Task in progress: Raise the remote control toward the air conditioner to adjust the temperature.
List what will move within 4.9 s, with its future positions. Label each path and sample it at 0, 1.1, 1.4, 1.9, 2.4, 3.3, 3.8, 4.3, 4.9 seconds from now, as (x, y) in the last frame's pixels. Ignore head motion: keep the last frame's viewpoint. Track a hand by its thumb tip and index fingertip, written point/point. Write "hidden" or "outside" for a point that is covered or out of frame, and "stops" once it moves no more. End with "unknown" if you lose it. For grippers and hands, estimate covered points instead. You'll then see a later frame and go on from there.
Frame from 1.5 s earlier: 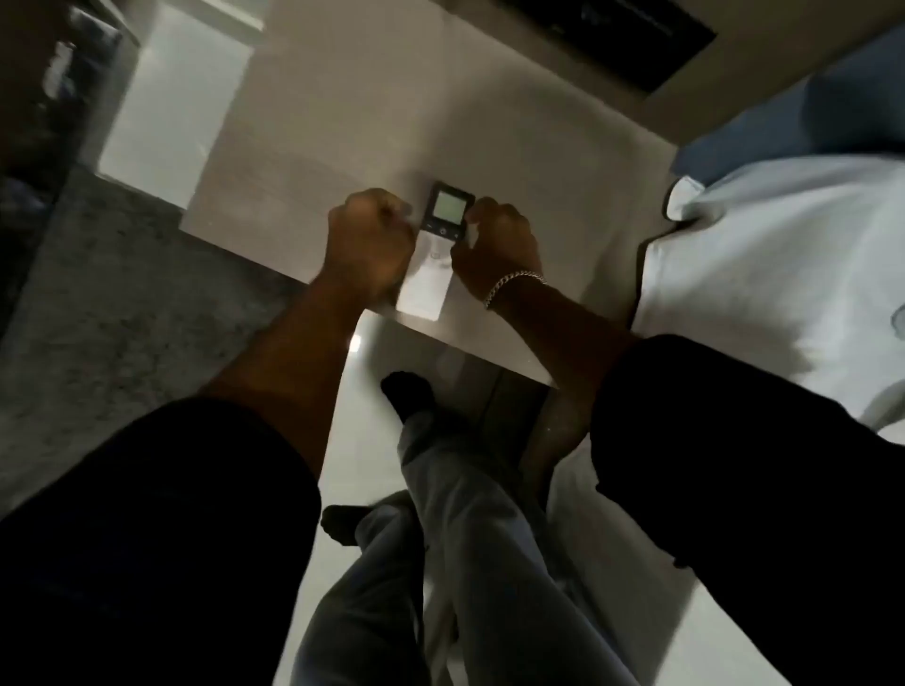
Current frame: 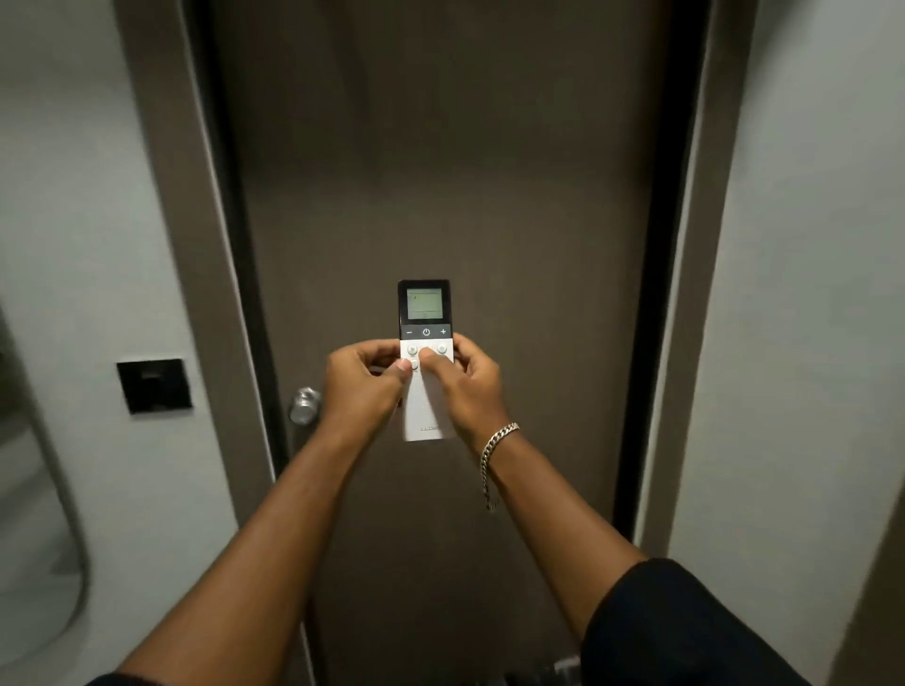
white air conditioner remote with black display: (427, 361) (365, 41) (362, 34) (387, 25) (401, 10) (427, 18) (419, 7) outside outside
left hand: (404, 355)/(407, 339) (343, 26)/(331, 23) (338, 19)/(329, 16) (362, 14)/(354, 12) outside outside/(389, 5) outside outside outside
right hand: (422, 350)/(418, 340) (356, 3)/outside outside outside outside outside outside outside outside

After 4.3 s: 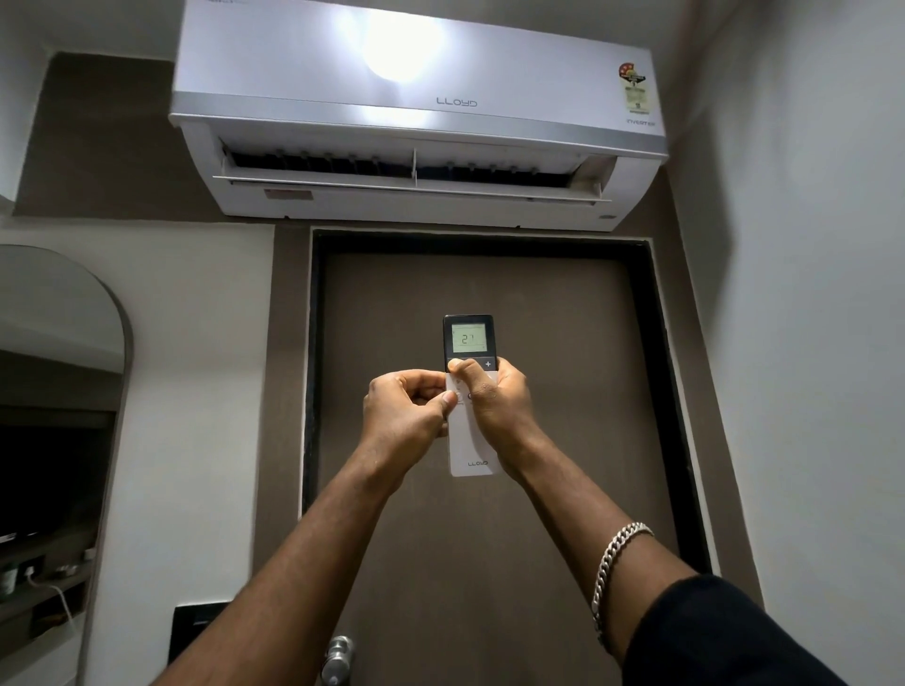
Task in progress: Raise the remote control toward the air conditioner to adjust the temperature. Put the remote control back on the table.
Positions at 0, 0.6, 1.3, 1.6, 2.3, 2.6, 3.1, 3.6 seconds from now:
white air conditioner remote with black display: (472, 395) (476, 395) (480, 396) (477, 392) (588, 570) outside hidden hidden
left hand: (454, 390)/(449, 385) (458, 389)/(452, 386) (461, 389)/(457, 388) (459, 387)/(455, 385) (580, 587)/(584, 575) outside unknown
right hand: (455, 361)/(459, 366) (458, 360)/(464, 364) (462, 363)/(466, 369) (461, 357)/(465, 364) (614, 583)/(614, 564) outside unknown

